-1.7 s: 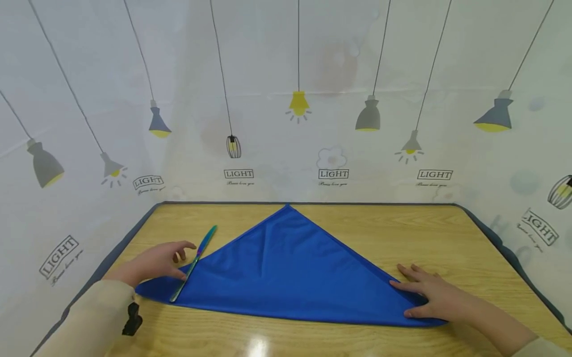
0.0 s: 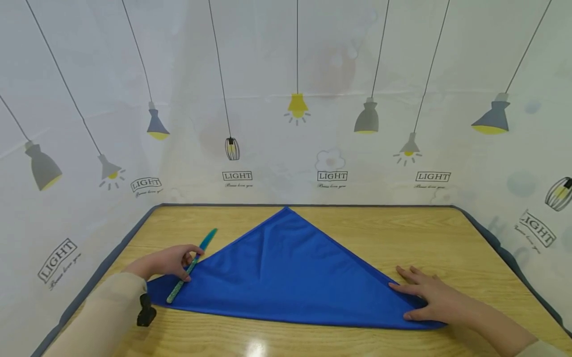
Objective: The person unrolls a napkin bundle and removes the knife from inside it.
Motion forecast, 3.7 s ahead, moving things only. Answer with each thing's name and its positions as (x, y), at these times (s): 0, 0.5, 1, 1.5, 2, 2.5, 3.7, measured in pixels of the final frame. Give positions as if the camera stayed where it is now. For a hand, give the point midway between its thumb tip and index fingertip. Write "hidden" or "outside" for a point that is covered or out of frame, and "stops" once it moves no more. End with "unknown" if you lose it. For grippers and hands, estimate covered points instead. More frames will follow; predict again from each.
iridescent blue-green table knife: (192, 266) (190, 263) (189, 262) (189, 258) (194, 242) (199, 231) (202, 234)
left hand: (203, 264) (199, 260) (198, 261) (198, 257) (202, 243) (205, 233) (208, 237)

